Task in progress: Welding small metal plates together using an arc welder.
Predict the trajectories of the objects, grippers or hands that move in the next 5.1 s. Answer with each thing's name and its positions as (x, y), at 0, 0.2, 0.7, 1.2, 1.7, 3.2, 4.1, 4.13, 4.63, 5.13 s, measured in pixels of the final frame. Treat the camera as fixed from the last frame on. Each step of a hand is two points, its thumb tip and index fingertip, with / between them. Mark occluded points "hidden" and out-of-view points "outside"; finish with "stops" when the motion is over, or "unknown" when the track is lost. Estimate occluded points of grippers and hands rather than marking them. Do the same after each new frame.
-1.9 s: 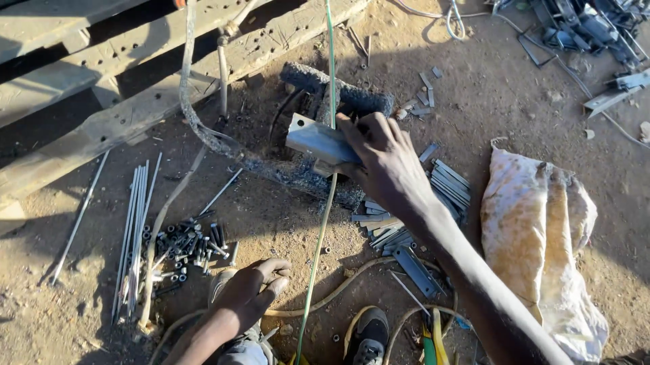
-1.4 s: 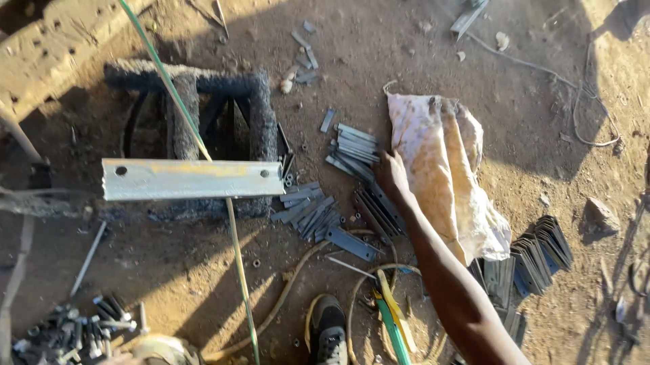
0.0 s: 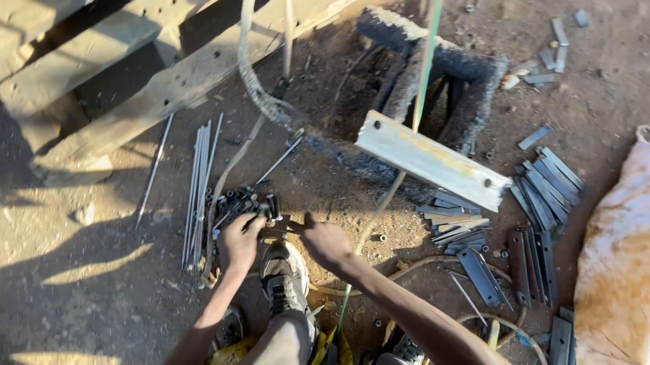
long flat steel strip: hidden hidden hidden hidden (642, 243) hidden (403, 172) (403, 172) (415, 183) (428, 183)
hex bolt: (261, 215) (222, 175) (382, 120) hidden hidden (375, 137) hidden hidden hidden hidden
left hand: (261, 219)/(263, 217) (245, 193)/(247, 183) (394, 159)/(386, 94) (382, 134)/(403, 106) (388, 152)/(412, 126) (293, 155)/(289, 137) (384, 157)/(387, 126) (387, 154)/(387, 125) (397, 156)/(397, 130) (426, 202)/(435, 167)
right hand: (306, 238)/(305, 234) (294, 239)/(302, 230) (325, 246)/(331, 234) (338, 259)/(328, 243) (589, 270)/(585, 257) (320, 245)/(308, 232) (435, 185)/(436, 150) (434, 189)/(438, 151) (481, 213)/(499, 186) (484, 209)/(503, 185)

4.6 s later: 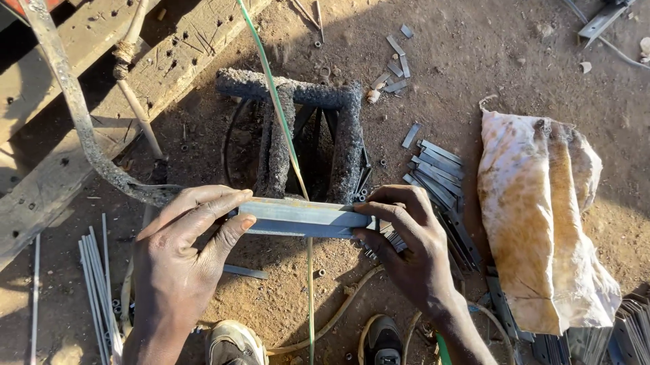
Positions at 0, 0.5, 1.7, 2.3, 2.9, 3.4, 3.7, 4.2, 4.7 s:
yellow and green electrode holder: (443, 350) hidden (446, 352) (396, 292) (395, 312) outside outside (413, 341) (418, 346)
long flat steel strip: (303, 223) (316, 218) (295, 208) stops
left hand: (252, 221)/(245, 195) (296, 252)/(283, 223) (274, 250)/(297, 219) (271, 240)/(286, 210) (264, 225)/(280, 196) (259, 227)/(280, 198) (259, 226)/(279, 196) (257, 225)/(279, 195) (261, 220)/(277, 192)
right hand: (354, 238)/(358, 210) (356, 233)/(360, 207) (440, 339)/(445, 335) (397, 257)/(407, 234) (384, 282)/(408, 249) outside/(478, 335) outside/(473, 338) outside/(448, 326) outside/(442, 318)

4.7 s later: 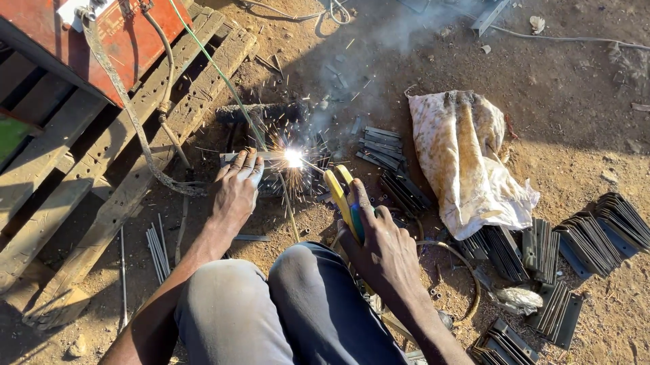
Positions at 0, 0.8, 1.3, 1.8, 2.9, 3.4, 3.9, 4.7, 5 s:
yellow and green electrode holder: (352, 213) (349, 211) (344, 210) (345, 211) (340, 205) (353, 188) (268, 193) (255, 194) (255, 192)
left hand: (254, 183)/(260, 160) (255, 181)/(261, 159) (255, 182)/(261, 161) (255, 180)/(260, 157) (257, 182)/(259, 157) (261, 185)/(251, 152) (269, 196)/(263, 184) (285, 190)/(277, 181) (279, 190)/(274, 185)
right hand: (349, 235)/(359, 187) (342, 229)/(358, 182) (338, 229)/(354, 180) (339, 231)/(354, 185) (329, 225)/(349, 179) (360, 224)/(358, 169) (265, 209)/(249, 150) (254, 209)/(235, 154) (251, 209)/(238, 157)

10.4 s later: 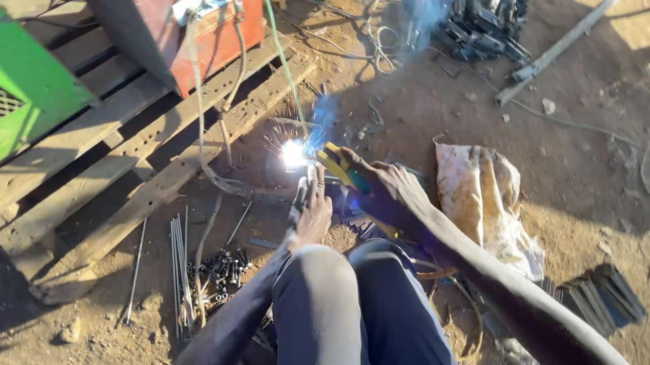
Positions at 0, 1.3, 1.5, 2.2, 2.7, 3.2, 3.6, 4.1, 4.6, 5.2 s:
yellow and green electrode holder: (352, 177) (430, 279) stops
hex bolt: hidden hidden hidden hidden (356, 241) (303, 160) (311, 166) (311, 171) stops
left hand: (324, 206)/(321, 201) (295, 174)/(293, 187) (282, 214)/(290, 223) (277, 282)/(280, 286) (361, 257)/(362, 251) (304, 159)/(304, 142) (314, 158)/(322, 142) (311, 161)/(321, 149) (314, 235)/(310, 224) (327, 242)/(329, 231)
right hand: (352, 191)/(350, 143) (357, 180)/(356, 190) (389, 189)/(385, 196) (380, 192)/(379, 190) (367, 252)/(357, 246) (364, 169)/(364, 164) (358, 163)/(357, 166) (358, 171)/(347, 157) (384, 236)/(380, 225) (386, 227)/(382, 221)

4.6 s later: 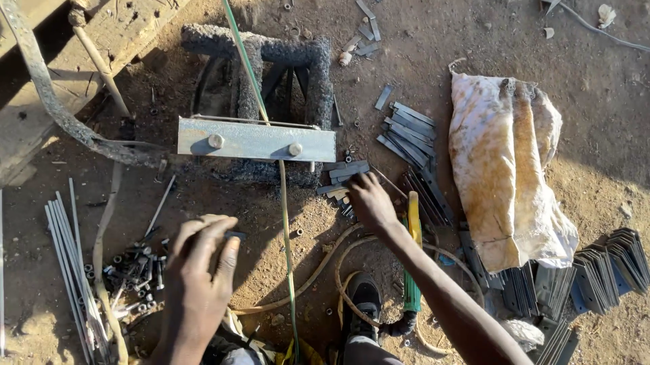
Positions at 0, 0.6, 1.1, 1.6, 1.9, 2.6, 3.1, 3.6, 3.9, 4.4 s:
yellow and green electrode holder: (412, 253) (412, 253) (412, 253) (412, 253) (412, 253) (412, 253) (417, 252) (393, 249) (390, 239) (379, 242)
short flat steel strip: hidden hidden (233, 154) (230, 149) (229, 150) (261, 150) (261, 144) stops
left hand: (236, 242)/(229, 223) (257, 252)/(259, 236) (166, 147)/(195, 135) (192, 153)/(190, 135) (193, 154)/(189, 136) (228, 183)/(244, 149) (248, 142)/(253, 150) (253, 143)/(253, 152) (248, 153)/(258, 153) (219, 172)/(242, 147)
right hand: (354, 193)/(350, 179) (355, 199)/(350, 190) (255, 156)/(247, 146) (251, 168)/(244, 141) (250, 169)/(245, 141) (415, 221)/(421, 233) (417, 223)/(410, 220) (372, 209)/(387, 180) (377, 194)/(377, 179) (352, 209)/(370, 175)

